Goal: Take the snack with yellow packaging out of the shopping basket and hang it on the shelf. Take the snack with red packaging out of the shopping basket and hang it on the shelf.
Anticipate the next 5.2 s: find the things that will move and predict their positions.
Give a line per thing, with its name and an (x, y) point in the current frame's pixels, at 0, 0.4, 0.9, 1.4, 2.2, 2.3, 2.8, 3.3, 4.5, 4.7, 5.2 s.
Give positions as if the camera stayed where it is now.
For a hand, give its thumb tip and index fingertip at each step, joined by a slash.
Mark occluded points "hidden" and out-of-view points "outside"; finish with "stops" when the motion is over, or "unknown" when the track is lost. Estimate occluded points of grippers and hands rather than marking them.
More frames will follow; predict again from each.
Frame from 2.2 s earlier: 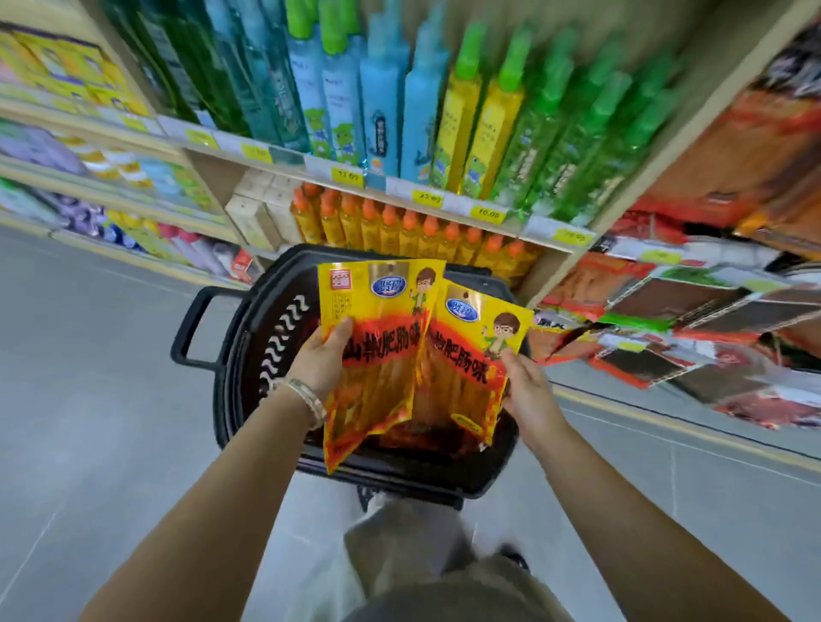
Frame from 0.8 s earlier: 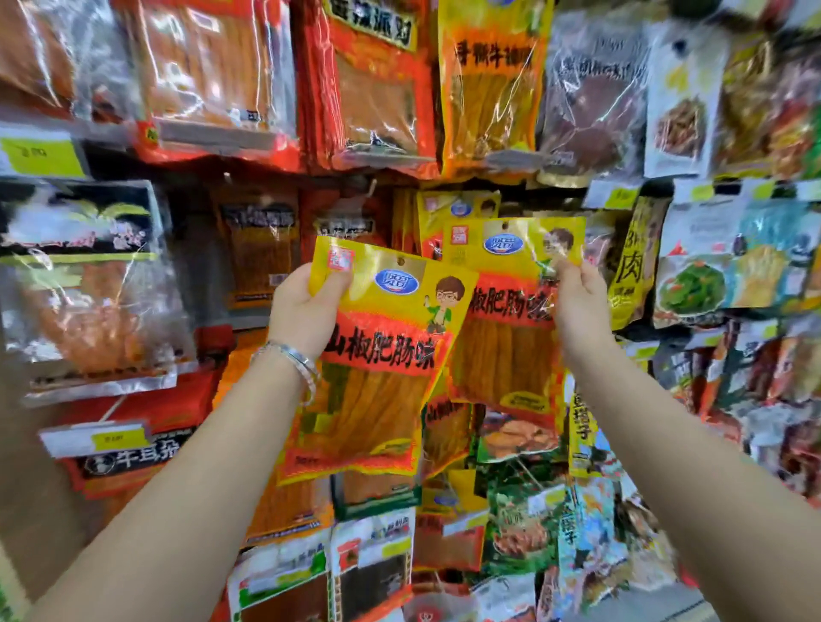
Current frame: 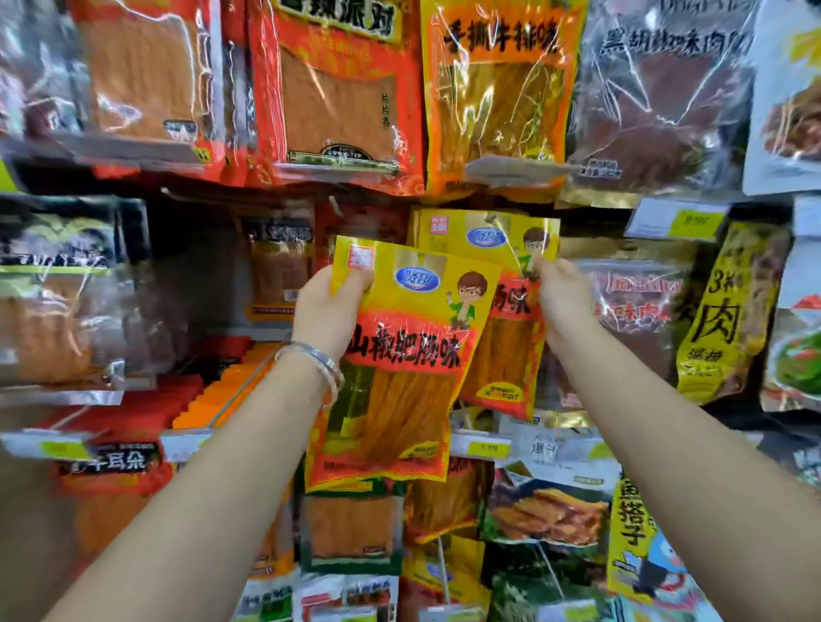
yellow snack packet: (396, 365) (449, 354) (508, 333) (498, 316) (478, 306) (479, 304) (457, 320) stops
yellow snack packet: (502, 314) (523, 304) hidden hidden hidden hidden hidden hidden hidden hidden hidden
left hand: (371, 267)/(378, 273) (412, 259)/(419, 267) (449, 238)/(444, 217) (465, 213)/(469, 159) (441, 356)/(440, 306) (443, 356)/(438, 306) (287, 578)/(293, 548) unknown
right hand: (533, 255)/(527, 269) (549, 258)/(560, 252) (558, 239)/(561, 253) (543, 212)/(545, 228) (495, 345)/(506, 299) (496, 349)/(507, 300) (367, 557)/(366, 545) outside outside outside outside

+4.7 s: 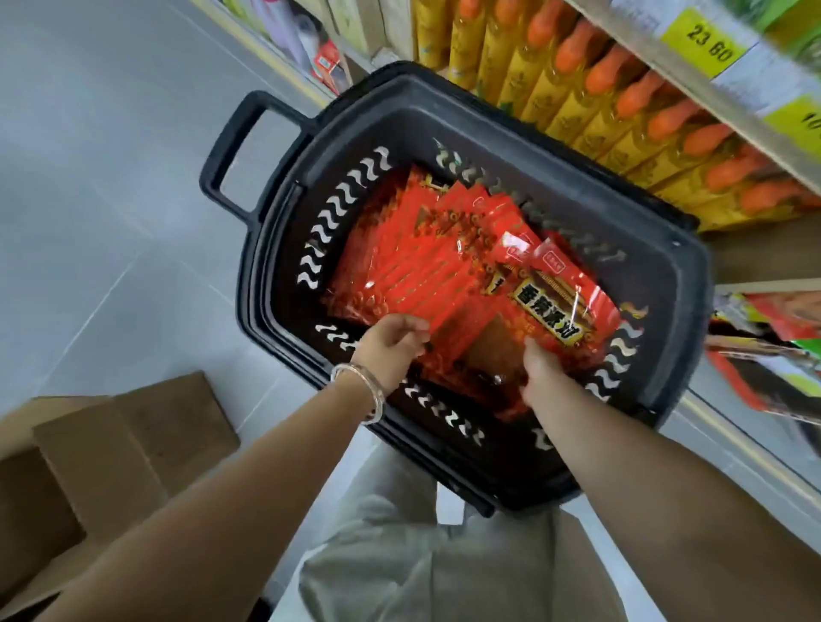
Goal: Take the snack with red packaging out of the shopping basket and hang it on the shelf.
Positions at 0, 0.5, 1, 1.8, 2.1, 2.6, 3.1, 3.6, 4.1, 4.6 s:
red snack packet: (523, 328) (492, 312) (466, 299) (408, 276) (417, 281) outside hidden hidden hidden hidden
red snack packet: hidden hidden hidden (514, 320) (556, 348) outside hidden hidden hidden hidden
left hand: (414, 333)/(427, 325) (400, 309)/(405, 304) (442, 302)/(422, 294) (389, 301)/(386, 294) (400, 260)/(384, 272) outside unknown
right hand: (521, 332)/(526, 349) (493, 317)/(539, 327) (488, 317)/(490, 305) (516, 332)/(529, 339) (577, 340)/(575, 333) outside unknown

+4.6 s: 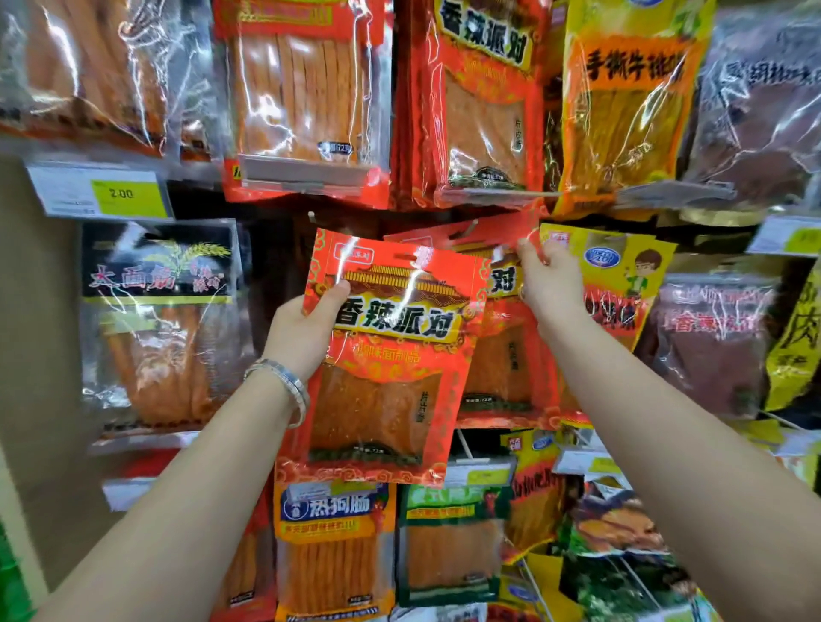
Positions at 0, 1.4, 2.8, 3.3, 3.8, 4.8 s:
red snack packet: (384, 359) (473, 333) (432, 300) hidden hidden hidden
left hand: (347, 281)/(355, 302) (444, 251)/(443, 199) (388, 359)/(389, 341) outside unknown
right hand: (523, 239)/(530, 271) (515, 224)/(520, 228) (437, 349)/(438, 331) outside unknown

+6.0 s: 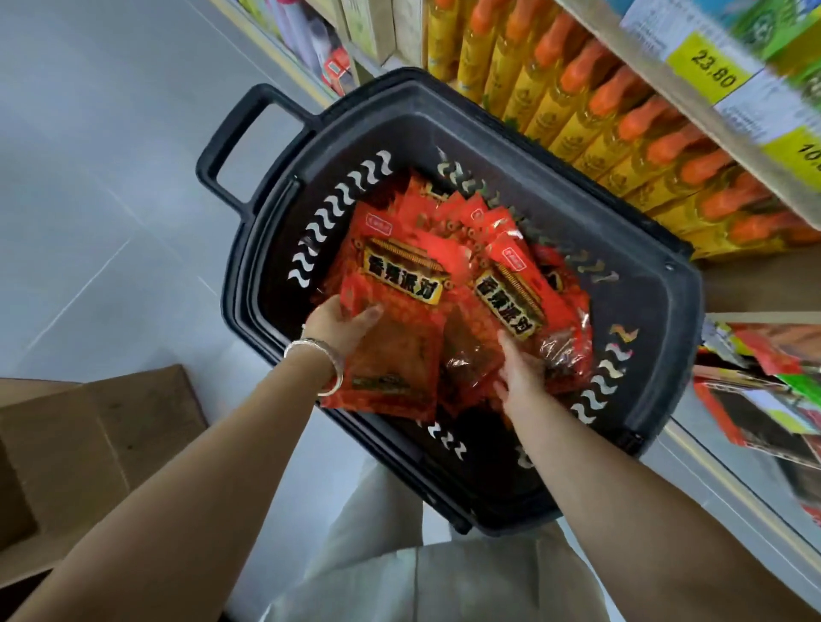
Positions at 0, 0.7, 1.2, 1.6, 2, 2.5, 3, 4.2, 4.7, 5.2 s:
red snack packet: (393, 314) (386, 288) (715, 311) hidden hidden hidden hidden hidden hidden hidden
red snack packet: (494, 318) (509, 341) outside hidden hidden hidden hidden hidden hidden hidden
left hand: (383, 300)/(370, 304) (392, 306)/(387, 289) (688, 285)/(611, 263) unknown
right hand: (496, 329)/(504, 349) (520, 337)/(544, 336) outside unknown

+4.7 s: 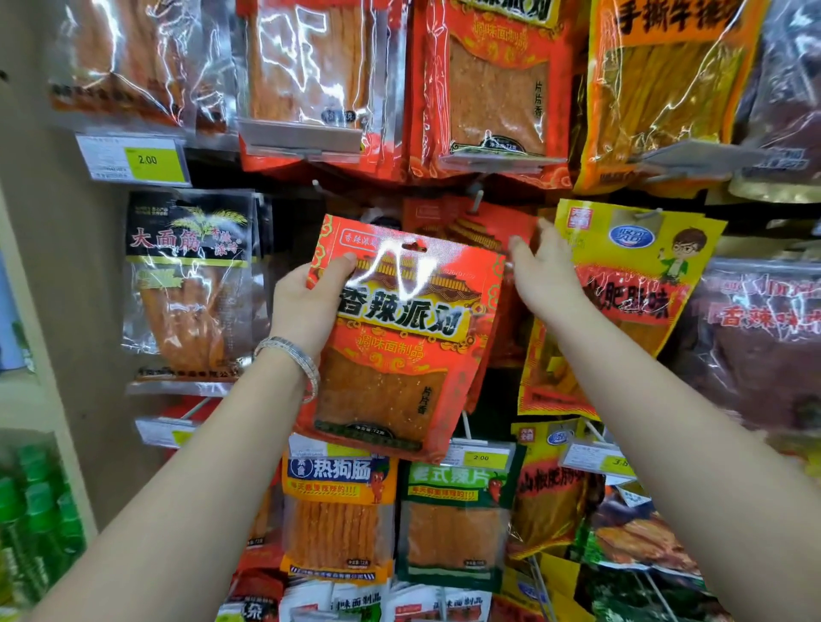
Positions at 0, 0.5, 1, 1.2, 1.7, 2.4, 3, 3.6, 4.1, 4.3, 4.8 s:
red snack packet: (398, 340) (471, 334) (482, 302) (478, 302) (462, 289) (454, 276) hidden hidden hidden hidden hidden
red snack packet: (488, 263) (455, 207) hidden hidden hidden hidden hidden hidden hidden hidden hidden
left hand: (356, 252)/(360, 277) (410, 248)/(387, 222) (449, 218)/(439, 147) (445, 235)/(443, 170) (414, 340)/(416, 306) (415, 328)/(409, 307) outside unknown
right hand: (515, 234)/(530, 224) (526, 214)/(528, 236) (528, 174)/(528, 191) (522, 188)/(529, 205) (496, 332)/(494, 286) (470, 313)/(470, 295) outside unknown

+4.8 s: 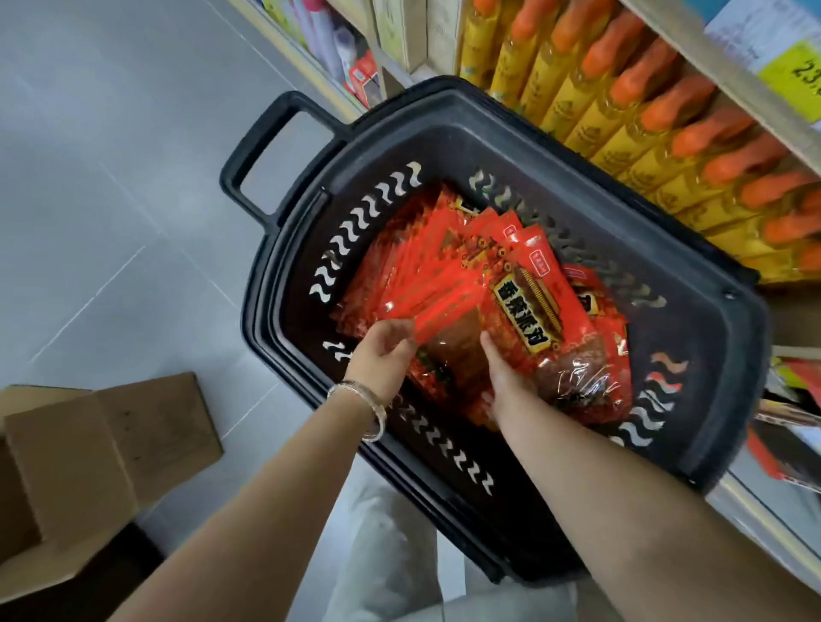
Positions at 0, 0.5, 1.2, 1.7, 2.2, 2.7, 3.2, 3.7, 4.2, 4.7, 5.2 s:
red snack packet: (498, 326) (529, 347) (499, 325) (403, 300) (398, 274) (570, 329) hidden hidden hidden hidden hidden
red snack packet: hidden hidden hidden (515, 332) (520, 349) (789, 509) hidden hidden hidden hidden hidden
left hand: (412, 338)/(416, 325) (440, 329)/(444, 306) (466, 311)/(451, 297) (388, 294)/(388, 289) (395, 270)/(391, 272) (555, 319)/(547, 294) unknown
right hand: (479, 328)/(483, 365) (501, 356)/(547, 388) (508, 346)/(511, 332) (496, 325)/(545, 378) (535, 375)/(548, 370) (798, 546)/(730, 533) unknown

